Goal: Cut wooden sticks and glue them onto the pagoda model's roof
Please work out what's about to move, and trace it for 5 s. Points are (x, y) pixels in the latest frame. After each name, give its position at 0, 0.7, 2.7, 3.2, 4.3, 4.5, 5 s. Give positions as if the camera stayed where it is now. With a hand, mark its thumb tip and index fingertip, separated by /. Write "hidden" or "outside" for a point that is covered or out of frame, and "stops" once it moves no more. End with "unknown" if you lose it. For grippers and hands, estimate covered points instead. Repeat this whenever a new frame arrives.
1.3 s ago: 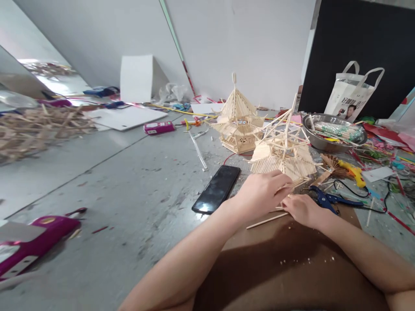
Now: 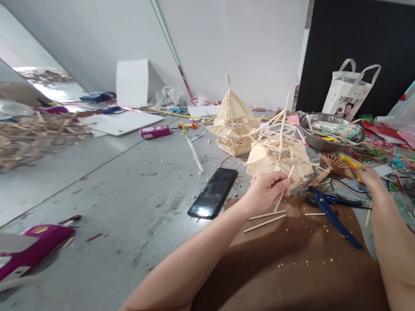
yellow hot glue gun: (351, 163) (333, 169) (315, 145) (312, 145) (323, 155) stops
left hand: (291, 182)/(292, 190) (287, 177)/(289, 186) (286, 178)/(287, 189) (286, 178)/(286, 191) (284, 172)/(286, 178) stops
right hand: (355, 166)/(355, 172) (337, 186)/(330, 177) (317, 157)/(316, 154) (315, 157)/(315, 157) (324, 167)/(325, 175) (323, 167)/(327, 176) (325, 167)/(329, 177)

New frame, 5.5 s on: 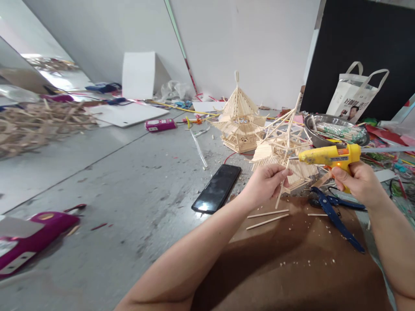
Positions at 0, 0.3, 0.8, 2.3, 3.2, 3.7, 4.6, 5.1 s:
yellow hot glue gun: (333, 156) (338, 152) (352, 164) hidden hidden hidden hidden hidden
thin wooden stick: (283, 184) (283, 183) (289, 151) (289, 135) (294, 138) (293, 137) stops
left hand: (290, 172)/(291, 178) (292, 172)/(291, 178) (292, 161)/(286, 167) (290, 145)/(279, 161) (295, 158)/(290, 168) (294, 157)/(290, 167) (292, 156)/(290, 171) (290, 155)/(288, 169)
right hand: (332, 169)/(335, 179) (336, 163)/(335, 168) (351, 162)/(353, 169) (294, 129)/(298, 135) (293, 130)/(297, 135) (292, 129)/(297, 136) (288, 128)/(295, 135) (295, 120)/(298, 126)

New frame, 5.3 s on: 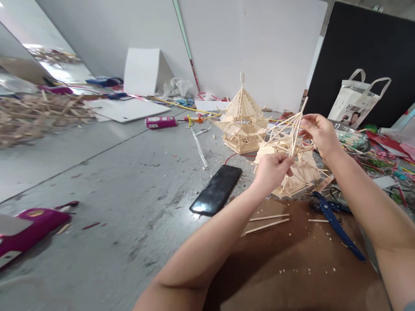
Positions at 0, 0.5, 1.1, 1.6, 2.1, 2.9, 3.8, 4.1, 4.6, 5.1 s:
yellow hot glue gun: hidden hidden hidden hidden hidden hidden hidden (351, 175) (349, 173) (366, 164)
right hand: (300, 121)/(302, 121) (298, 120)/(297, 118) (298, 118)/(297, 118) (298, 118)/(297, 119) (297, 118)/(296, 118) (298, 119)/(297, 120) (300, 118)/(299, 120) (333, 132)/(330, 134) (350, 176)/(358, 181) (363, 173)/(367, 172)

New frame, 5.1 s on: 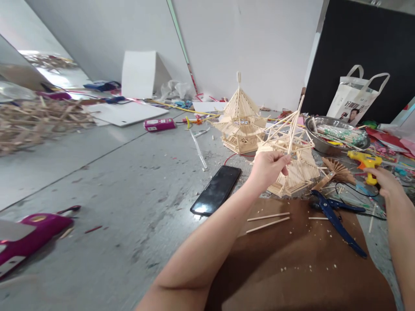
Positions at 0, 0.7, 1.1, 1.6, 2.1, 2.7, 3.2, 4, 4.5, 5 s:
yellow hot glue gun: (365, 161) (341, 153) (329, 155) (329, 154) (330, 154) (330, 151) (336, 150) hidden hidden hidden
left hand: (290, 157)/(289, 169) (290, 156)/(289, 169) (290, 156)/(289, 168) (290, 156)/(290, 168) (290, 156)/(289, 168) (291, 157)/(290, 169) (292, 158)/(290, 169) (291, 157)/(289, 169) (275, 156)/(274, 169) (262, 176)/(256, 187)
right hand: (362, 170)/(366, 169) (336, 166)/(334, 167) (326, 169)/(326, 171) (325, 168)/(323, 168) (325, 167)/(324, 166) (327, 164)/(325, 163) (331, 161)/(329, 166) unknown

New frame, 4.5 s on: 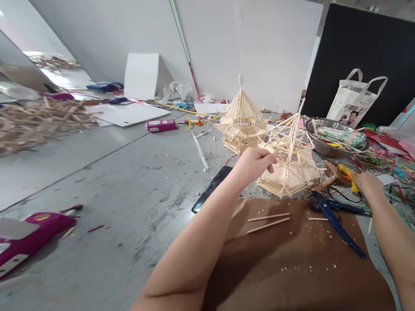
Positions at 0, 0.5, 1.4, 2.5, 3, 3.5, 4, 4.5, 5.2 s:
yellow hot glue gun: hidden hidden (351, 175) (351, 175) (351, 175) (360, 174) (375, 153) (359, 169) (353, 172)
thin wooden stick: (268, 217) (268, 217) (268, 217) (268, 217) (268, 217) (283, 202) (308, 178) (300, 168) (301, 171)
left hand: (276, 157)/(274, 170) (263, 177)/(257, 188) (255, 170)/(255, 177) (276, 201)/(275, 205) (271, 211)/(272, 214) unknown

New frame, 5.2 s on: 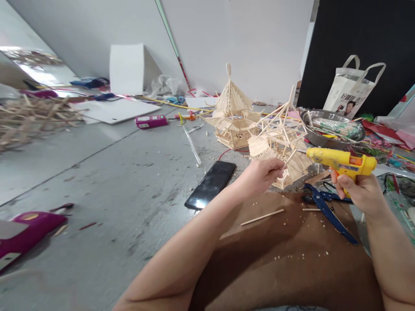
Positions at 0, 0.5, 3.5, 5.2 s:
yellow hot glue gun: (341, 162) (342, 162) (326, 148) (325, 148)
thin wooden stick: (287, 162) (286, 163) (273, 151) (273, 150)
left hand: (279, 172)/(281, 177) (279, 173)/(282, 176) (276, 166)/(274, 167) (275, 166)/(274, 167)
right hand: (338, 178)/(335, 186) (339, 177)/(337, 186) (324, 162)/(330, 171) (321, 161)/(329, 171)

